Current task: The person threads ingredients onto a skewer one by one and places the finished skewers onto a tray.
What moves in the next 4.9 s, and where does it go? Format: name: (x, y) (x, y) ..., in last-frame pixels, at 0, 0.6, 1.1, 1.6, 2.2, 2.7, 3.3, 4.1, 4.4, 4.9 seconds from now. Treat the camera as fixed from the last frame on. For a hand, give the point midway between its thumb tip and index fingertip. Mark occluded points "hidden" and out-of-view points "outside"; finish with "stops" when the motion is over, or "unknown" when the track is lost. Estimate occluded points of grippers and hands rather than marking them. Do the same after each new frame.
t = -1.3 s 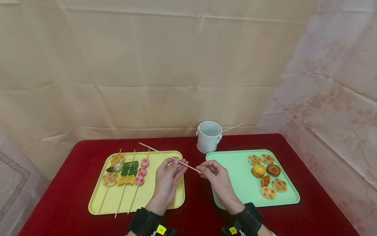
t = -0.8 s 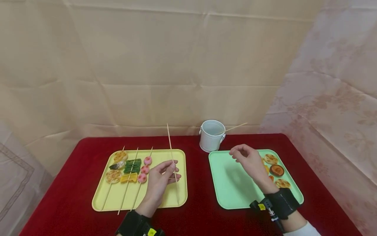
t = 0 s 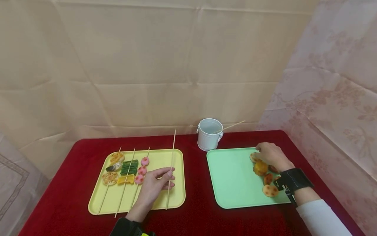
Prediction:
bamboo skewer: (171, 169) (171, 172) (171, 173) (172, 173) (176, 174) (180, 177) (184, 182) (183, 180) (182, 173) (183, 174)
lotus root slice: (254, 157) (254, 157) (253, 156) (252, 150) (232, 148) (218, 146) (212, 146) (209, 147) (208, 147) (203, 150)
left hand: (174, 171) (174, 174) (174, 175) (176, 175) (178, 176) (181, 181) (185, 187) (184, 185) (180, 178) (181, 180)
right hand: (254, 153) (254, 156) (252, 154) (250, 149) (232, 143) (221, 142) (215, 143) (213, 143) (212, 143) (208, 147)

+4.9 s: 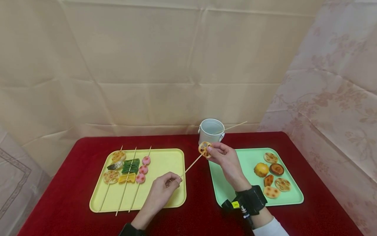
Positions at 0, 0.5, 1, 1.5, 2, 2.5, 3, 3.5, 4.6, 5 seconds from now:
lotus root slice: (206, 149) (203, 152) (196, 158) (190, 165) (187, 167) (186, 169) (184, 170) stops
yellow corn piece: (262, 170) (262, 170) (262, 170) (262, 170) (262, 170) (262, 170) (262, 170) (262, 170) (260, 167) (248, 159)
left hand: (182, 180) (188, 183) (191, 179) (189, 177) (187, 177) (185, 178) (183, 179) stops
right hand: (209, 147) (205, 148) (198, 154) (191, 161) (189, 163) (219, 156) (245, 154) (257, 160) (259, 170) (248, 158)

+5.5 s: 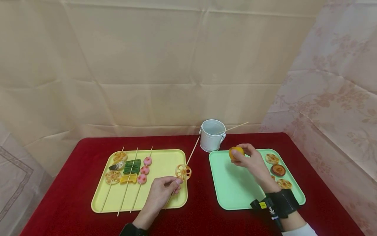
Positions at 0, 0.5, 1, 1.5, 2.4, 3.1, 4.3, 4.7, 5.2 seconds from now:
bamboo skewer: (184, 172) (185, 173) (187, 176) (191, 182) (190, 177) (194, 173) (191, 174) (187, 173) (185, 172)
lotus root slice: (183, 172) (184, 173) (188, 176) (192, 182) (191, 175) (194, 172) (190, 175) (186, 174) (184, 173)
yellow corn piece: (236, 154) (227, 150) (219, 149) (218, 149) (214, 148) (204, 158) (199, 163) (195, 162) (193, 161)
left hand: (183, 181) (184, 182) (186, 186) (189, 191) (187, 184) (188, 185) (188, 183) (184, 182) (181, 181)
right hand: (235, 149) (227, 144) (220, 145) (220, 144) (214, 145) (206, 154) (206, 159) (228, 159) (255, 164)

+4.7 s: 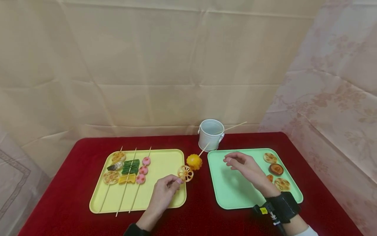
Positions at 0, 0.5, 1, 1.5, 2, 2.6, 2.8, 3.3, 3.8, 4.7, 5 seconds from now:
yellow corn piece: (194, 162) (191, 161) (190, 161) (189, 161) (190, 161) (189, 161) (190, 161) (191, 162) (193, 164) (199, 169) (199, 169)
small orange-brown food piece: (270, 178) (270, 178) (270, 178) (270, 178) (267, 180) (258, 174) (252, 170) (234, 155) (224, 145) stops
right hand: (227, 158) (253, 163) (267, 171) (268, 179) (266, 180) (260, 176) (253, 171) (236, 156) (226, 147) (222, 148) (222, 148)

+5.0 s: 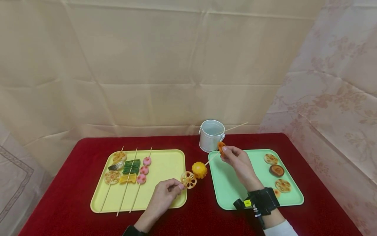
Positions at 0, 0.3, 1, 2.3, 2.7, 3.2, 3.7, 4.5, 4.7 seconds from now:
small orange-brown food piece: (222, 147) (222, 148) (220, 148) (206, 155) (207, 156) (207, 155) (208, 154) (207, 157) (208, 159)
right hand: (223, 148) (223, 149) (221, 149) (208, 156) (203, 158) (203, 158) (204, 156) (204, 160) (204, 161)

